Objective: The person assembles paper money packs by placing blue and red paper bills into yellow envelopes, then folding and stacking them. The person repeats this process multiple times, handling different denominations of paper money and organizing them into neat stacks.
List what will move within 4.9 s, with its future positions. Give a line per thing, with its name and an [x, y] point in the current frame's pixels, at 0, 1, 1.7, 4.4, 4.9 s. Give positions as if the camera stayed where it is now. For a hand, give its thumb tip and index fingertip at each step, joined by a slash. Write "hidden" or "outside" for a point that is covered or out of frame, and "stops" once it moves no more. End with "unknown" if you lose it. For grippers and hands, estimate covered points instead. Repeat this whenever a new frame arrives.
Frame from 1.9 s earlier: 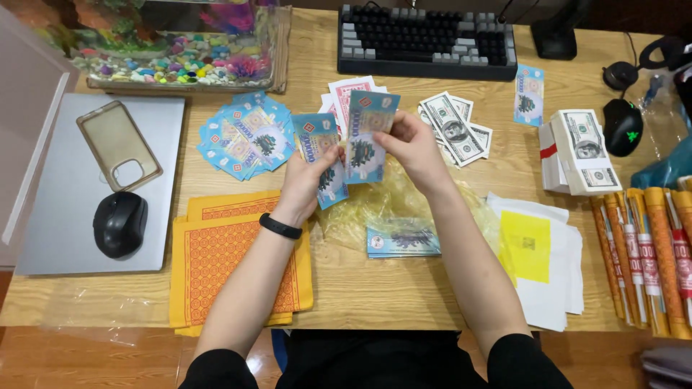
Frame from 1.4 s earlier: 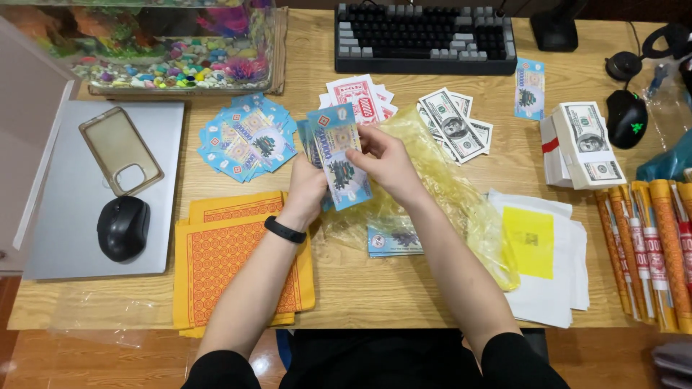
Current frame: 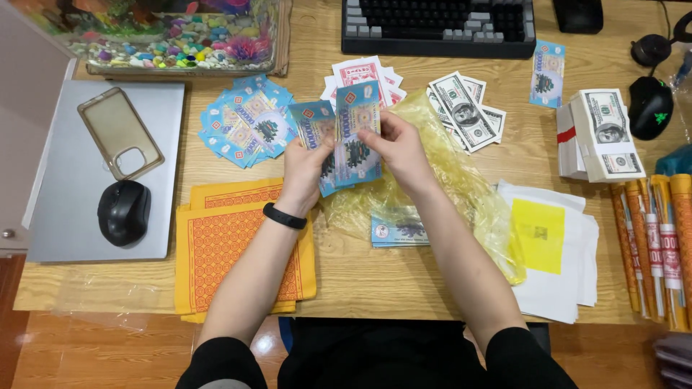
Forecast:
bunch of blue paper bills: [351, 138] [348, 141] [346, 118] [551, 74] [564, 97]
left hand: [340, 123]/[332, 130] [338, 119]/[339, 147] [322, 121]/[336, 142] [358, 139]/[362, 137] [363, 138]/[371, 131]
right hand: [354, 133]/[359, 118] [365, 129]/[358, 126] [358, 111]/[360, 115] [552, 56]/[553, 56] [529, 218]/[527, 205]

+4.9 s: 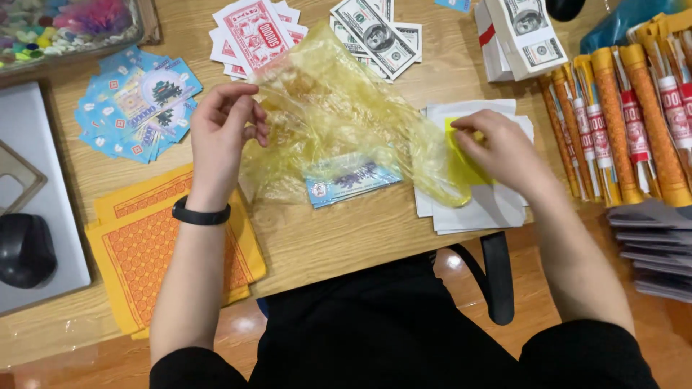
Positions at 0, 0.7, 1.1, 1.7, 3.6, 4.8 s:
white paper sheets with yellow square: [476, 162] [476, 162] [476, 162] [475, 158] [546, 145] [385, 152]
orange patterned paper sheets: [168, 259] [168, 259] [168, 259] [168, 259] [250, 191] [331, 168]
left hand: [250, 101]/[257, 92] [323, 208]/[320, 189] [438, 232]/[444, 215] [444, 226]/[450, 204] [216, 178]/[219, 162] [366, 192]/[369, 169]
right hand: [454, 142]/[451, 128] [448, 179]/[447, 161] [509, 171]/[516, 158] [502, 162]/[508, 152] [564, 144]/[577, 97] [379, 232]/[359, 175]

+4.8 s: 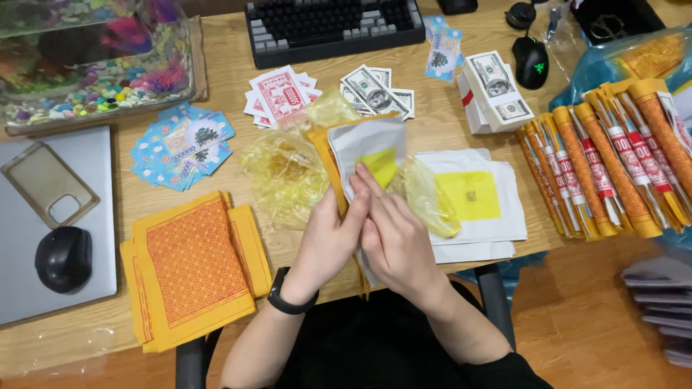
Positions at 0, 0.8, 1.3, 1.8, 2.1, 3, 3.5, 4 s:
white paper sheets with yellow square: [374, 168] [391, 265] [391, 206] [432, 292] hidden hidden hidden hidden
orange patterned paper sheets: [330, 173] [393, 250] [312, 219] [394, 269] [427, 290] [370, 242] [300, 219] [266, 216]
left hand: [358, 197]/[362, 184] [357, 261]/[370, 229] [340, 210]/[343, 205] [331, 267]/[341, 267] [332, 297]/[367, 268] [379, 241]/[375, 219] [313, 205]/[305, 196] [257, 207]/[244, 194]
right hand: [365, 220]/[350, 175] [430, 257]/[400, 238] [425, 196]/[423, 181] [444, 242]/[431, 240] [461, 241]/[448, 254] [371, 193]/[365, 174] [332, 242]/[339, 189] [367, 97]/[371, 93]

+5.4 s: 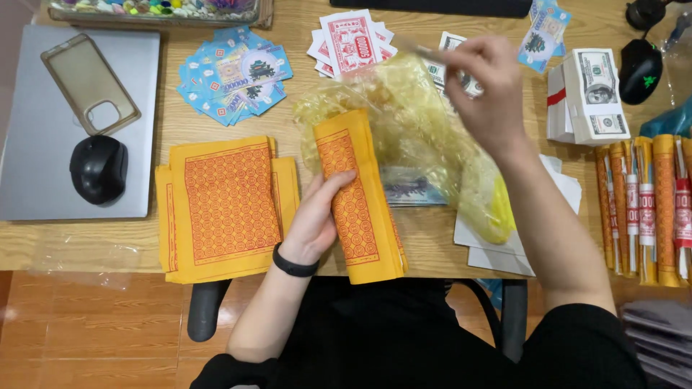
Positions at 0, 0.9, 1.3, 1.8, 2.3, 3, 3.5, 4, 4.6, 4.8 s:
orange patterned paper sheets: [359, 197] [345, 196] [318, 229] [313, 230] [213, 156] [257, 157] [258, 159] [253, 157] [310, 153] [314, 153]
paper hundred-dollar bill: [435, 55] [343, 201] [311, 232] [303, 232] [213, 168] [258, 166] [258, 167] [252, 162] [314, 158] [318, 158]
blue paper bill: [248, 70] [248, 70] [248, 70] [240, 72] [256, 96] [281, 113] [284, 115] [278, 102] hidden hidden
red and white paper bill: [353, 43] [353, 43] [353, 43] [353, 43] [353, 43] [353, 43] [352, 41] [366, 13] [338, 149] [346, 147]
left hand: [353, 174]/[351, 156] [334, 174]/[338, 157] [308, 211]/[320, 191] [304, 212]/[314, 196] [200, 156]/[191, 133] [244, 152]/[236, 127] [245, 152]/[239, 126] [238, 149]/[227, 118] [294, 135]/[285, 109] [295, 139]/[286, 113]
right hand: [445, 72]/[437, 65] [363, 215]/[350, 210] [251, 81]/[241, 72] [256, 72]/[228, 57] [249, 102]/[237, 86] [294, 120]/[281, 109] [330, 54]/[344, 30] outside/[344, 1] [342, 179]/[319, 162] [345, 188]/[319, 168]

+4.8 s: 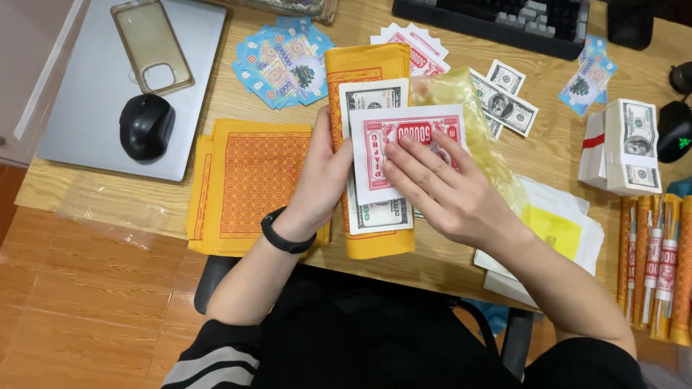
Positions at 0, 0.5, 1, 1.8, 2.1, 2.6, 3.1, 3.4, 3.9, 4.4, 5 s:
orange patterned paper sheets: [373, 151] [373, 150] [407, 165] [330, 146] [343, 154] [354, 170] [359, 171] [390, 204] [438, 242] [438, 236] [435, 244]
paper hundred-dollar bill: [377, 157] [381, 163] [407, 181] [330, 157] [343, 166] [351, 178] [357, 180] [386, 218] [427, 251] [430, 244] [425, 252]
blue paper bill: hidden hidden hidden [348, 99] [367, 108] [377, 123] [384, 128] hidden hidden hidden [472, 250]
red and white paper bill: [409, 151] [420, 154] [415, 189] [346, 159] [358, 169] [364, 183] [370, 183] [394, 225] [430, 261] [435, 254] [430, 266]
yellow translucent plastic bag: [470, 130] [470, 130] [470, 130] [447, 132] [461, 142] [472, 150] [481, 144] [492, 146] stops
left hand: [358, 135]/[354, 108] [376, 144]/[359, 114] [403, 168]/[397, 132] [319, 136]/[327, 126] [333, 142]/[341, 135] [344, 153]/[354, 144] [351, 154]/[361, 147] [386, 207]/[386, 197] [430, 250]/[433, 233] [442, 236]/[439, 226] [443, 244]/[438, 233]
right hand: [407, 190]/[383, 165] [425, 195]/[403, 170] [441, 175]/[437, 154] [484, 207]/[471, 198] [463, 189]/[458, 149] [422, 138]/[416, 117] [421, 145]/[430, 139] [448, 241]/[445, 234] [443, 249]/[451, 236] [446, 244]/[454, 244] [447, 254]/[455, 249]

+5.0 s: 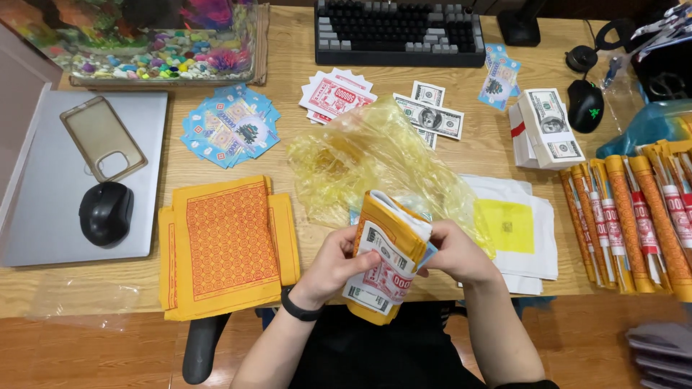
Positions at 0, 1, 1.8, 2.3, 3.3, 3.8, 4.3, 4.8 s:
orange patterned paper sheets: [386, 257] [379, 235] [347, 177] [317, 209] [383, 135] [395, 147] [395, 147] [412, 155]
paper hundred-dollar bill: [379, 267] [374, 245] hidden hidden [381, 144] [391, 155] [391, 158] [405, 171]
blue paper bill: [428, 254] hidden hidden [337, 183] hidden hidden hidden hidden
red and white paper bill: [386, 279] [380, 251] [367, 218] [355, 185] [379, 152] [391, 164] [389, 166] [404, 179]
left hand: [389, 255]/[384, 246] [370, 232]/[364, 222] [372, 208]/[364, 206] [315, 288]/[330, 199] [348, 167]/[326, 121] [358, 177]/[336, 132] [356, 178]/[337, 136] [373, 184]/[351, 136]
right hand: [402, 263]/[407, 257] [394, 245]/[399, 220] [375, 197]/[373, 170] [373, 202]/[352, 197] [409, 149]/[390, 147] [430, 147]/[411, 166] [403, 189]/[396, 188] [413, 187]/[408, 192]

